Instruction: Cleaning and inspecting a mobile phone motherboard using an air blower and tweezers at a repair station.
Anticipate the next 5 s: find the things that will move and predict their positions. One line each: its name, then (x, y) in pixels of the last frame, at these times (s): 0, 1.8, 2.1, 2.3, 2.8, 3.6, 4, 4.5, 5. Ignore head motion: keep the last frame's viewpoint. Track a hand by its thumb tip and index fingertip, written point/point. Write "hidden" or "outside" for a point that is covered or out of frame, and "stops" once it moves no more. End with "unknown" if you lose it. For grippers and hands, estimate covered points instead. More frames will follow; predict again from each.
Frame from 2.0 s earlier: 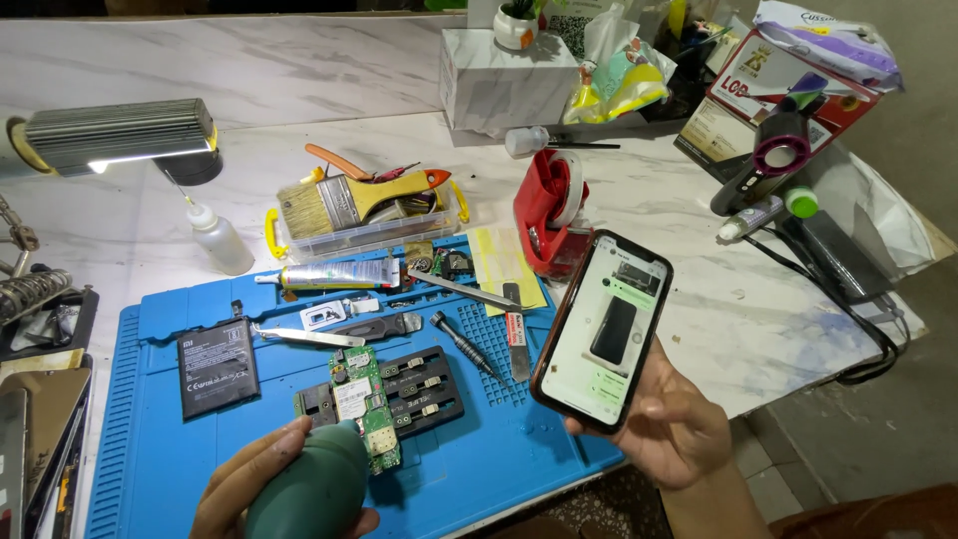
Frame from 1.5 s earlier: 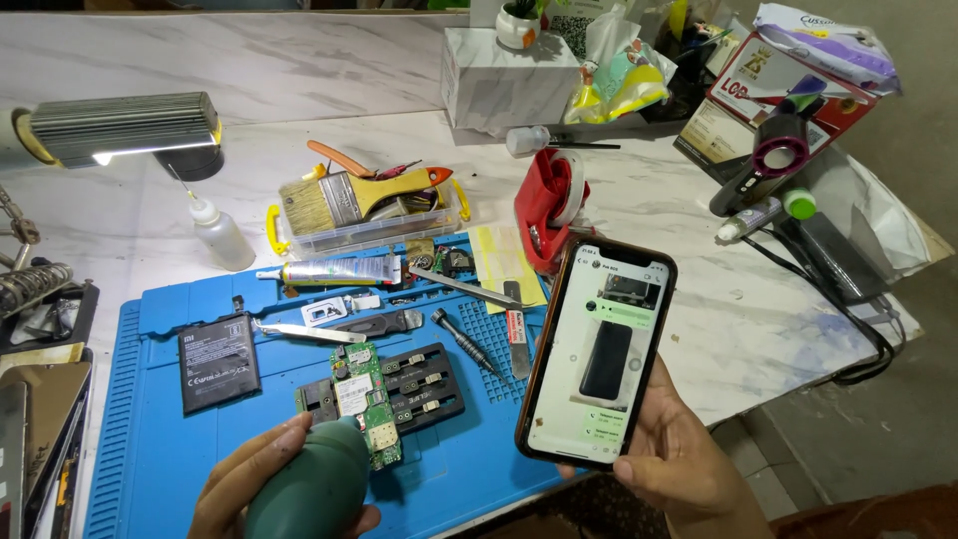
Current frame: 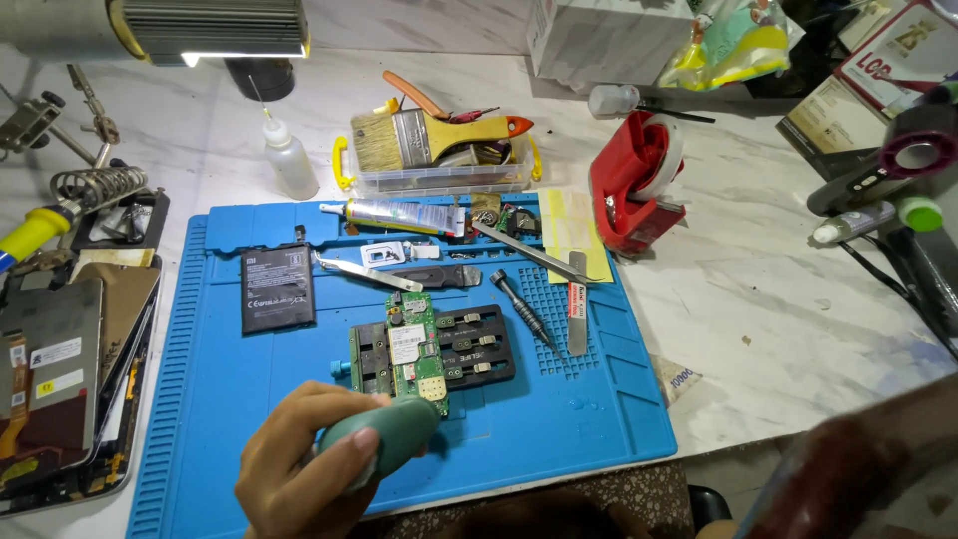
green rubber air blower: (383, 439) (388, 431) (385, 434) (389, 438) (399, 434) (396, 422) (410, 415) (437, 425) (419, 433)
smartphone in dark red case: hidden hidden (621, 352) (622, 327) (655, 321) (765, 329) (751, 322) (733, 315) (733, 315)
left hand: (387, 428)/(374, 402) (442, 483)/(367, 422) (438, 481)/(362, 425) (442, 485)/(373, 424) (442, 485)/(380, 410) (440, 459)/(382, 385) (453, 458)/(412, 392) (433, 441)/(426, 360) (433, 452)/(401, 379)

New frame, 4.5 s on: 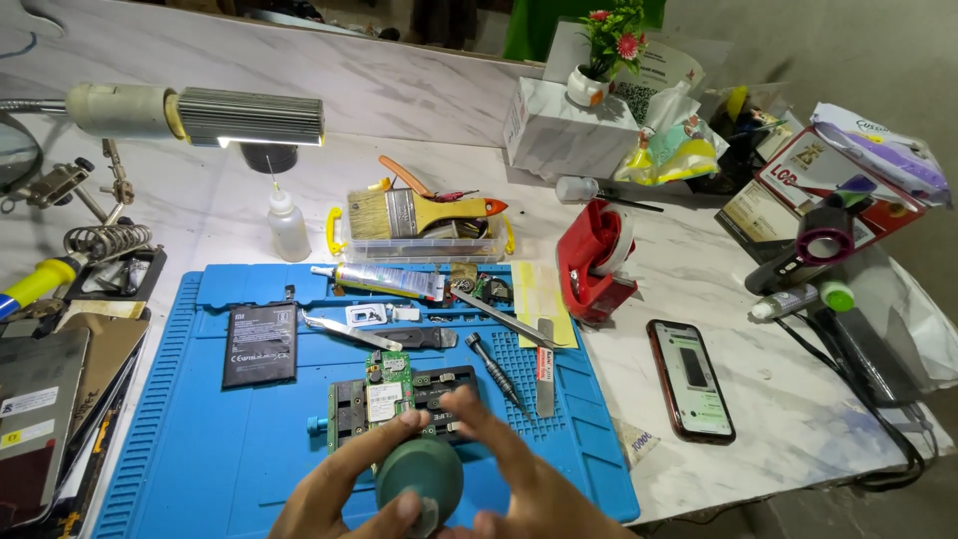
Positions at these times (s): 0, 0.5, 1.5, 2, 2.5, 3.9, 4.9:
green rubber air blower: (419, 479) (406, 480) (426, 499) (422, 499) (429, 507) (439, 490) (441, 511)
left hand: (415, 494)/(410, 416) (417, 500)/(392, 427) (396, 533)/(408, 469) (401, 521)/(405, 461) outside/(414, 476) (411, 504)/(419, 457) (414, 509)/(425, 473)
right hand: outside/(471, 403) (406, 522)/(399, 423) (445, 524)/(409, 444) (439, 518)/(411, 445) (441, 536)/(411, 458) (429, 527)/(430, 440) (463, 538)/(428, 451)

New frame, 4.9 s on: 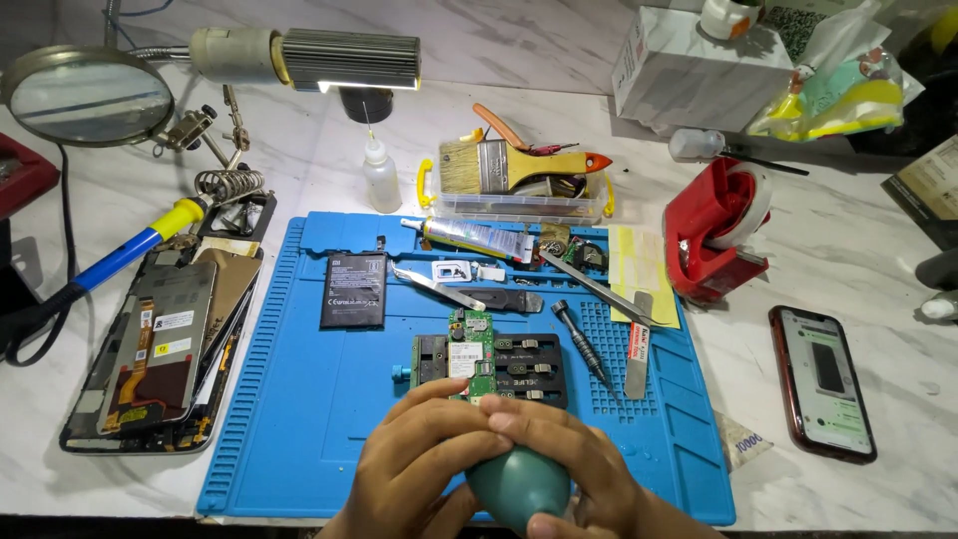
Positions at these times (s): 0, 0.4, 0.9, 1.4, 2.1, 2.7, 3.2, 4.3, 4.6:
green rubber air blower: (519, 482) (520, 476) (530, 475) (529, 477) (518, 491) (521, 503) (516, 499) stops
left hand: (492, 476)/(505, 440) (500, 474)/(505, 433) (499, 506)/(515, 433) (492, 506)/(513, 437) (492, 466)/(503, 450) (481, 475)/(504, 473) (503, 516)/(516, 450) (534, 527)/(560, 484) (536, 533)/(561, 481)
right hand: (540, 514)/(509, 416) (540, 503)/(505, 409) (553, 499)/(513, 408) (551, 502)/(511, 410) (529, 510)/(495, 417) (539, 531)/(496, 436) (531, 525)/(510, 437) (524, 522)/(513, 476) (525, 508)/(513, 468)

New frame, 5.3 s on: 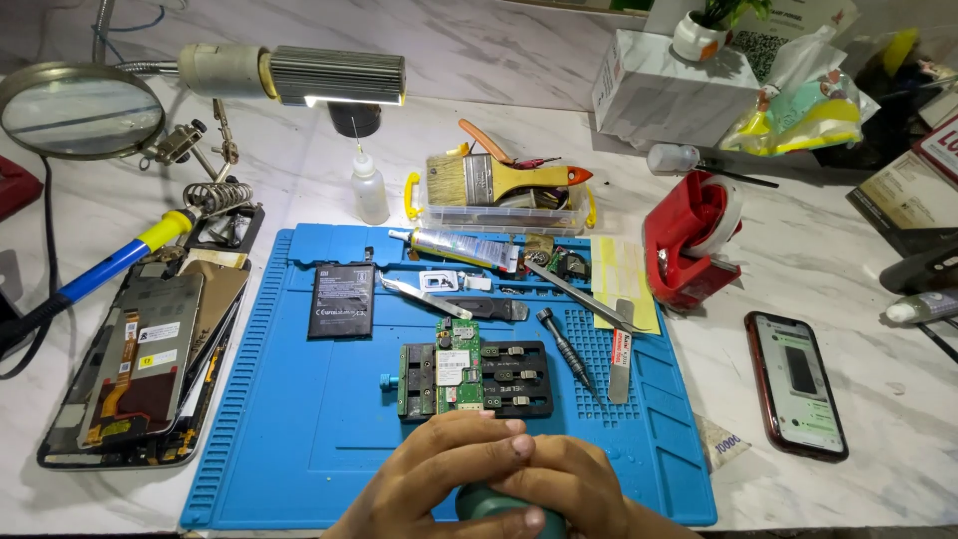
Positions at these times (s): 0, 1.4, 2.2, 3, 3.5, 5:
green rubber air blower: (506, 509) (517, 503) (517, 499) (509, 505) outside (392, 471)
left hand: (527, 532)/(546, 507) (508, 504)/(522, 460) (503, 501)/(516, 462) outside (519, 530)/(536, 521) (362, 487)/(373, 462)
right hand: (534, 515)/(505, 473) (501, 513)/(507, 453) (539, 520)/(507, 457) (511, 534)/(510, 538) outside (863, 349)/(807, 341)

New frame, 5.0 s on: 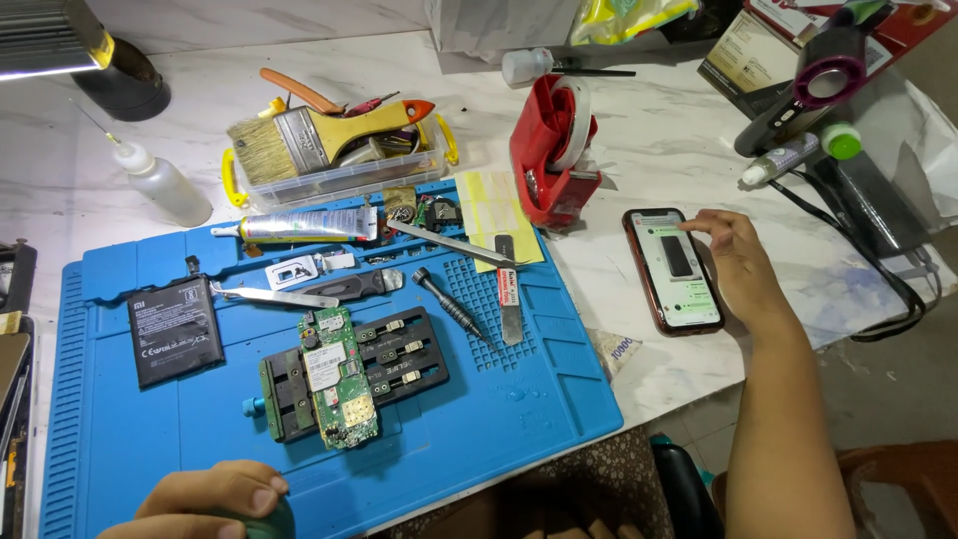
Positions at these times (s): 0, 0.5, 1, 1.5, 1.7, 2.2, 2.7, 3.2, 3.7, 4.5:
green rubber air blower: (263, 520) (270, 481) (265, 509) (272, 529) outside (182, 535) (203, 441) (277, 460) (273, 503) (262, 504)
left hand: outside/(234, 519) (310, 525)/(250, 442) (236, 534)/(241, 476) outside/(252, 498) outside/(279, 523) outside/(192, 495) (216, 492)/(163, 386) (335, 504)/(271, 406) (314, 490)/(282, 443) outside/(280, 431)
right hand: (725, 228)/(682, 229) (724, 232)/(685, 220) (726, 234)/(695, 208) (728, 241)/(704, 210) (728, 248)/(702, 216) (719, 254)/(697, 219) (724, 256)/(704, 215) (733, 236)/(716, 216) (731, 246)/(716, 218) (737, 246)/(710, 215)

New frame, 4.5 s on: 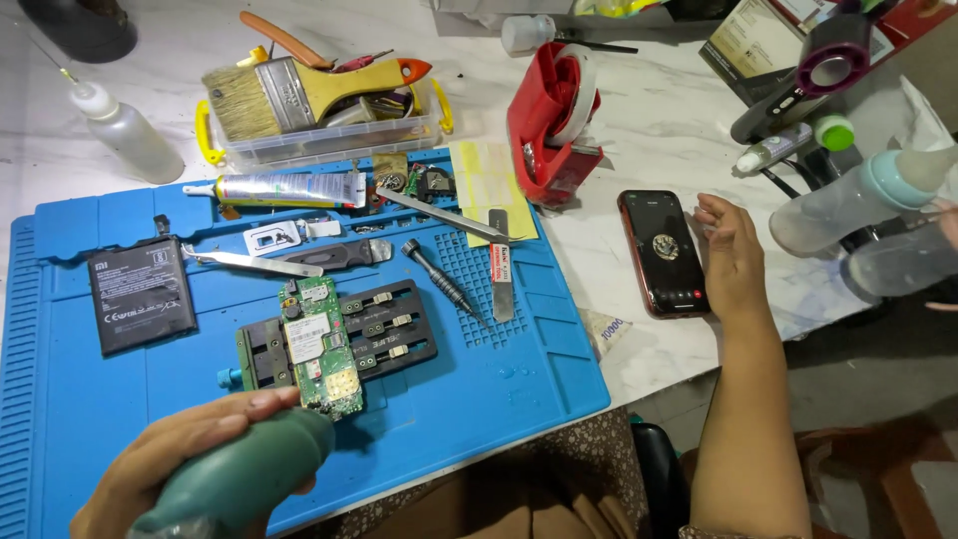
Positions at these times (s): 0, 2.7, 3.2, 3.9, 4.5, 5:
green rubber air blower: (239, 476) (281, 432) (261, 437) (263, 437) (281, 417) hidden
left hand: (273, 530)/(260, 401) (314, 421)/(273, 392) (325, 477)/(245, 387) (331, 470)/(251, 381) (349, 445)/(260, 364) unknown
right hand: (731, 228)/(703, 197) (702, 271)/(743, 273) (639, 277)/(660, 269) (640, 273)/(652, 259) (645, 273)/(659, 259) (650, 275)/(663, 262)

